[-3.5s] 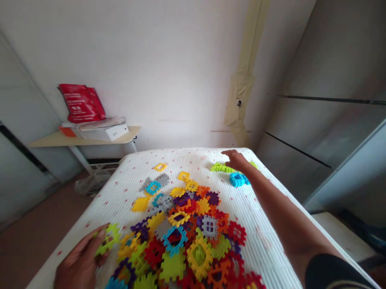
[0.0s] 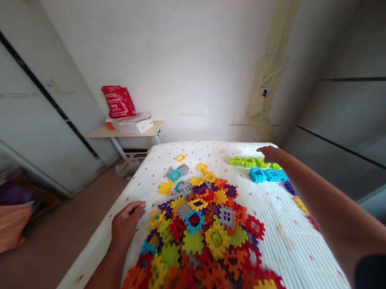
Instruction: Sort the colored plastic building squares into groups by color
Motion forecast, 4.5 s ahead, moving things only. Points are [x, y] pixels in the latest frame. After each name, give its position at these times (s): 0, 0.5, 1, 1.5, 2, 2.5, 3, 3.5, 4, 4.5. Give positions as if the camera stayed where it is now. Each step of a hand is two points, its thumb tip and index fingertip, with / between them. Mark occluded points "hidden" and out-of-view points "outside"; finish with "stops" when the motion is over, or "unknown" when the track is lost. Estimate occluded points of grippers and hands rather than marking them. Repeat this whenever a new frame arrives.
pile of mixed-color building squares: [202, 229] [202, 229] [202, 229] [202, 246] [199, 226] [202, 229] stops
solid lime green square: [193, 242] [193, 242] [193, 242] [193, 242] [193, 242] [193, 242] [197, 228] [205, 223] [223, 231] [226, 246]
left hand: [143, 205]/[142, 205] [144, 213]/[146, 205] outside/[129, 240] outside outside/[178, 255] [163, 280]/[168, 253] [186, 224]/[194, 222] [190, 221]/[193, 211] [208, 222]/[200, 199] [212, 230]/[201, 198]
right hand: [263, 160]/[256, 153] [257, 202]/[254, 198] [265, 213]/[262, 209] outside/[243, 277] [237, 288]/[224, 239] [262, 229]/[254, 214] [265, 221]/[255, 214] [264, 221]/[253, 214] [258, 226]/[251, 215] [221, 263]/[216, 221]

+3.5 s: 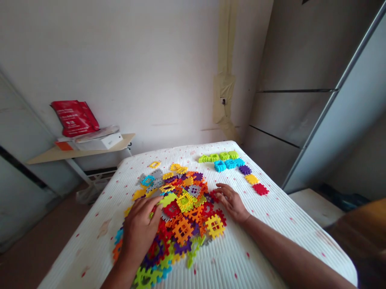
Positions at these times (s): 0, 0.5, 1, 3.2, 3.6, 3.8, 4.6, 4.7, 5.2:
solid lime green square: [168, 199] [183, 202] [184, 210] [233, 153] stops
left hand: [160, 206]/[163, 199] [175, 203]/[169, 190] [178, 206]/[169, 189] [174, 205]/[165, 195] [147, 207]/[148, 204] [137, 210]/[139, 208] [155, 225]/[146, 216] [155, 224]/[147, 216] [149, 220]/[147, 220]
right hand: [219, 195]/[214, 193] [215, 199]/[211, 194] [186, 229]/[181, 201] [235, 157]/[230, 148] [223, 169]/[219, 165] [217, 189]/[213, 189] [218, 189]/[217, 190] stops

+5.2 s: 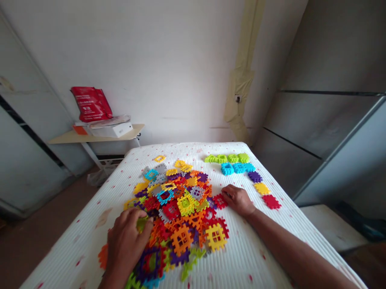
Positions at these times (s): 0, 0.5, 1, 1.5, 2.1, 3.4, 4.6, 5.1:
solid lime green square: [142, 223] [142, 223] [150, 210] [190, 208] [202, 210] [197, 208] [241, 155] [243, 156]
left hand: [147, 218]/[145, 217] [148, 218]/[145, 212] [148, 209]/[144, 196] [185, 212]/[173, 189] [194, 214]/[183, 196] [194, 215]/[185, 199] unknown
right hand: [223, 193]/[222, 196] [224, 193]/[222, 196] [223, 193]/[222, 197] [209, 215]/[208, 196] [212, 220]/[202, 200] [198, 224]/[197, 200] [241, 157]/[245, 155] [236, 156]/[236, 154]

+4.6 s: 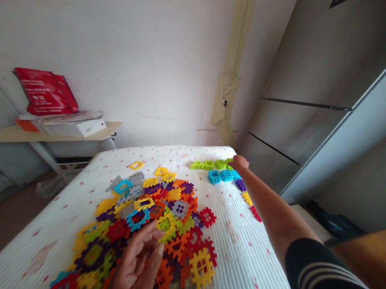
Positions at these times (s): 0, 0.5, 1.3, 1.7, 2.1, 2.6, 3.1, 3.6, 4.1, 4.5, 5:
solid lime green square: hidden hidden hidden hidden hidden [169, 223] [175, 227] [177, 223] [233, 158] [231, 160] [231, 161]
right hand: [229, 163]/[233, 161] [225, 164]/[225, 161] [206, 210]/[206, 213] [206, 210]/[206, 214] [206, 209]/[206, 214] [206, 208]/[206, 211] [172, 250]/[175, 216] [181, 235]/[181, 208] [232, 160]/[236, 159] [231, 161]/[234, 160] [229, 160]/[231, 157]

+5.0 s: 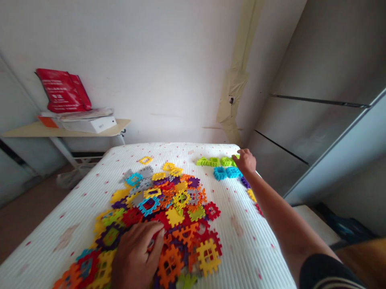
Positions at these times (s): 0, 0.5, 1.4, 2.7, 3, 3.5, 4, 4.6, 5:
solid lime green square: [197, 213] [198, 213] [178, 205] [225, 161] [238, 154] [236, 156] stops
left hand: [162, 234]/[163, 229] [194, 224]/[195, 227] [170, 212]/[167, 206] [144, 230]/[144, 224] unknown
right hand: [234, 157]/[237, 155] [227, 191]/[225, 194] [227, 190]/[225, 193] [222, 167]/[226, 159] [237, 156]/[242, 154] [235, 157]/[240, 155] [234, 158]/[239, 156] [209, 182]/[206, 181] [209, 192]/[207, 195]

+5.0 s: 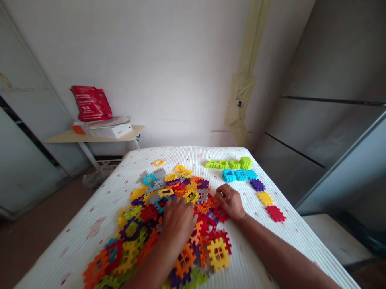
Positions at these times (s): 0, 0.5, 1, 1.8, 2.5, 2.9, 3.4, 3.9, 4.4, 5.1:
lime green triangle piece: hidden hidden [178, 197] [165, 201] [173, 202] [174, 201] [210, 161] [210, 162] [209, 162] [207, 164]
left hand: [194, 213]/[192, 213] [187, 206]/[188, 207] [169, 203]/[170, 195] [165, 213]/[166, 208] [167, 216]/[168, 210] [161, 215]/[160, 206] [137, 231]/[137, 224] [137, 232]/[138, 225] [136, 232]/[138, 225] [123, 230]/[124, 224]
right hand: [218, 193]/[216, 196] [217, 194]/[215, 196] [217, 193]/[215, 196] [171, 205]/[170, 202] [182, 207]/[180, 195] [185, 202]/[180, 192] [217, 163]/[216, 158] [216, 163]/[214, 159] [213, 165]/[212, 157] [211, 164]/[210, 154]

